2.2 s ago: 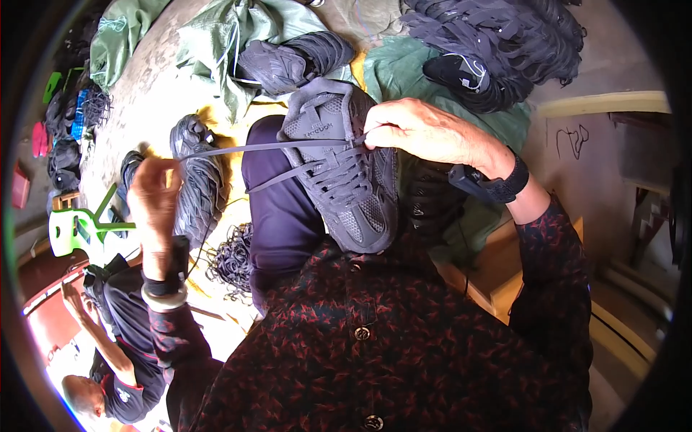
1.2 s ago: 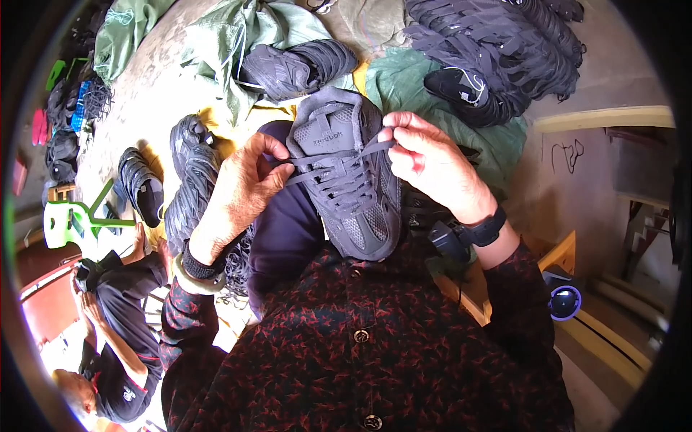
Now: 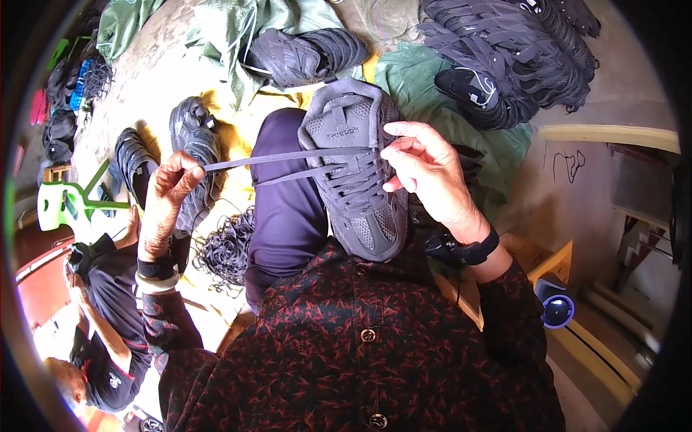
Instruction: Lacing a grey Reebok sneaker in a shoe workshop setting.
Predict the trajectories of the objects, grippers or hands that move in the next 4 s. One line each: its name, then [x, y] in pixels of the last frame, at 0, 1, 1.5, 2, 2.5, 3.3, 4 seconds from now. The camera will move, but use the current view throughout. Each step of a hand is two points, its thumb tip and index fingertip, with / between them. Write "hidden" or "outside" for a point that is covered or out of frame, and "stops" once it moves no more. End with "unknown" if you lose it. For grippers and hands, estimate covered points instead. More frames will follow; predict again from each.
grey Reebok sneaker: [357, 171] [332, 188] [330, 202] [330, 202] [323, 187] [332, 182] [332, 183]
grey flat shoelace: [319, 154] [291, 185] [283, 208] [305, 165] [322, 167] [326, 162] [332, 171]
left hand: [202, 170]/[198, 178] [247, 208]/[245, 214] [264, 232]/[256, 233] [251, 232]/[247, 228] [301, 182]/[304, 154] [317, 176]/[315, 177] [326, 173]/[313, 171]
right hand: [391, 157]/[383, 130] [311, 148]/[297, 141] [266, 204]/[246, 194] [389, 111]/[390, 106] [339, 156]/[334, 151] [351, 161]/[353, 161] [346, 163]/[347, 159]

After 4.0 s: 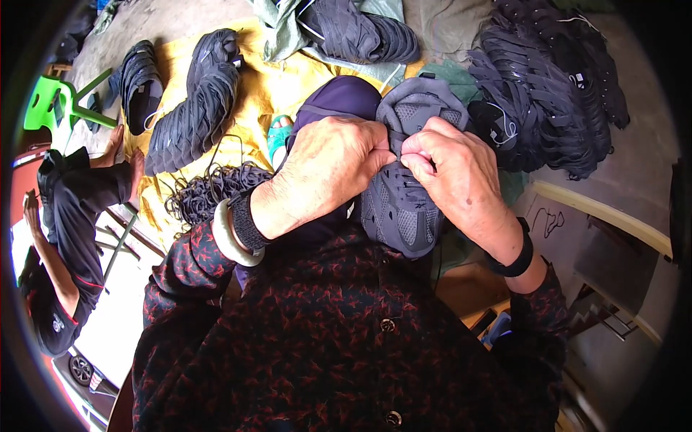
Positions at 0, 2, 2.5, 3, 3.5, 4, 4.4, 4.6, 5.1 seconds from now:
grey Reebok sneaker: [409, 173] [439, 173] [451, 174] [445, 175] [447, 176] [449, 174] [444, 173] [439, 171] [433, 168]
grey flat shoelace: [396, 160] [440, 152] [447, 155] [441, 155] [439, 156] [413, 138] [358, 120] [362, 115] [363, 84]
left hand: [388, 159]/[375, 152] [414, 136]/[426, 124] [431, 143]/[437, 131] [434, 142]/[441, 136] [429, 142]/[434, 135] [371, 92]/[374, 90] [189, 66]/[185, 70] [182, 64]/[187, 65] [191, 48]/[226, 39]
right hand: [414, 157]/[418, 154] [472, 153]/[465, 148] [463, 152]/[470, 158] [449, 150]/[456, 156] [452, 150]/[452, 135] [464, 148]/[454, 120] [460, 138]/[447, 118] [467, 134]/[453, 122] [412, 156]/[427, 145]

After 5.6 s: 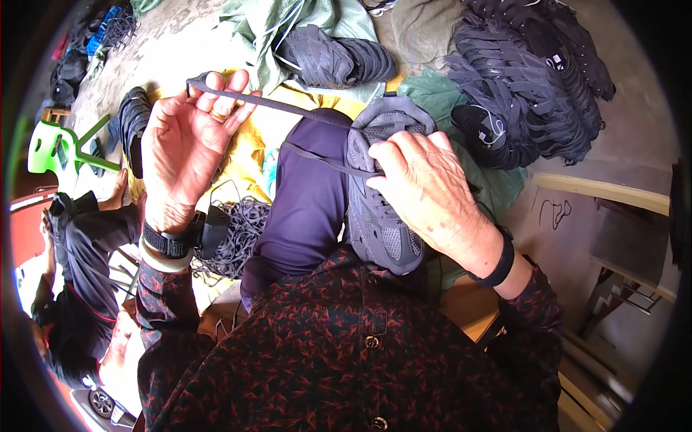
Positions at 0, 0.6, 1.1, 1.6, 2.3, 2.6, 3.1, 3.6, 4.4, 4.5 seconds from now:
grey flat shoelace: [314, 117] [360, 143] [335, 159] [363, 166] [369, 174] [371, 172] [371, 173] [396, 165] [392, 177] [383, 183]
left hand: [175, 97]/[193, 88] [213, 80]/[220, 86] [253, 115]/[256, 106] [344, 162]/[344, 151] [360, 165]/[354, 165] [356, 163]/[347, 155] [360, 159]/[349, 156] [342, 140]/[354, 135] [352, 210]/[352, 207] [340, 215]/[338, 216]
right hand: [378, 180]/[381, 159] [319, 279]/[320, 274] [377, 163]/[373, 158] [384, 144]/[391, 147] [388, 156]/[387, 149] [385, 157]/[387, 152] [381, 157]/[383, 147] [463, 98]/[463, 96] [422, 134]/[424, 131] [408, 135]/[409, 134]

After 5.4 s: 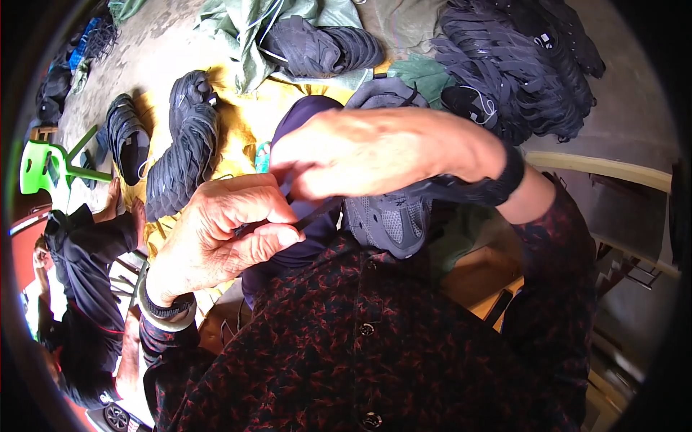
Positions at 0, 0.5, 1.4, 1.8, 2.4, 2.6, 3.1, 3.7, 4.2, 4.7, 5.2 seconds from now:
grey Reebok sneaker: [387, 178] [387, 178] [379, 165] [378, 170] [377, 170] [377, 172] [381, 171] [387, 171] [390, 173] stops
grey flat shoelace: [308, 205] [341, 178] [339, 176] [363, 167] [367, 164] [365, 164] [372, 165] [361, 165] [354, 168] [360, 171] [351, 165]
left hand: [297, 242]/[280, 237] [264, 226]/[264, 225] [320, 184]/[317, 185] [347, 164]/[346, 166] [353, 155]/[341, 157] [358, 159]/[343, 166] [352, 157]/[344, 157] [353, 158]/[343, 166] [339, 160]/[328, 161] [342, 151]/[331, 153] [340, 157]/[334, 164]
right hand: [305, 195]/[295, 188] [412, 150]/[427, 147] [380, 197]/[360, 170] [392, 149]/[378, 123] [382, 149]/[382, 143] [379, 149]/[384, 143] [379, 150]/[382, 143] [374, 149]/[376, 142] [366, 148]/[372, 146] [364, 145]/[370, 143] [370, 155]/[370, 144]

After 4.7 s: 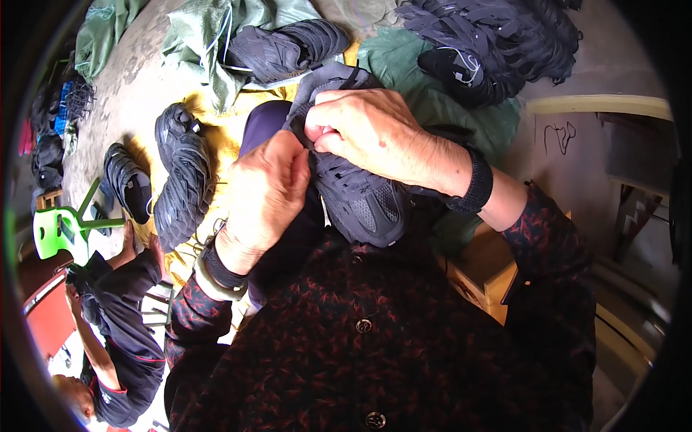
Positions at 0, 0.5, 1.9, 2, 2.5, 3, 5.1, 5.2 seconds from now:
grey flat shoelace: [324, 166] [315, 163] [304, 156] [304, 156] [310, 165] [312, 162] [340, 148] [338, 146]
left hand: [304, 150]/[292, 155] [303, 157]/[301, 165] [292, 161]/[284, 161] [293, 159]/[283, 161] [290, 156]/[292, 145] [299, 148]/[289, 150] [296, 159]/[293, 162] [295, 158]/[293, 162]
right hand: [320, 140]/[326, 136] [330, 148]/[327, 137] [316, 153]/[320, 148] [317, 151]/[323, 147] [322, 144]/[333, 142] [321, 137]/[333, 136] [374, 105]/[377, 101] [395, 86]/[395, 83]

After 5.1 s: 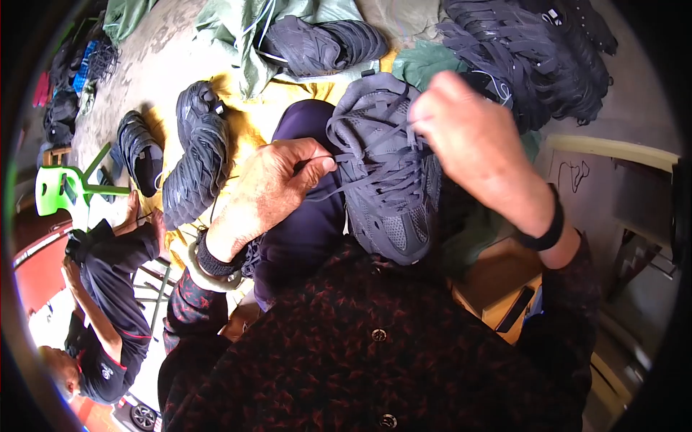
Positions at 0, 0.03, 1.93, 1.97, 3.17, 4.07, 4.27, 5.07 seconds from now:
grey flat shoelace: [378, 162] [377, 159] [405, 147] [402, 147] [397, 152] [403, 148] [405, 149] [399, 149]
left hand: [330, 165]/[326, 167] [330, 164]/[325, 166] [340, 165]/[333, 154] [342, 165]/[336, 152] [336, 194]/[340, 180] [342, 205]/[338, 204] [328, 206]/[322, 203] [323, 115]/[322, 115]
right hand: [420, 126]/[424, 123] [443, 111]/[444, 108] [537, 52]/[520, 43] [533, 54]/[519, 46] [420, 94]/[408, 103] [433, 82]/[420, 92] [453, 88]/[447, 96] [431, 132]/[434, 130]

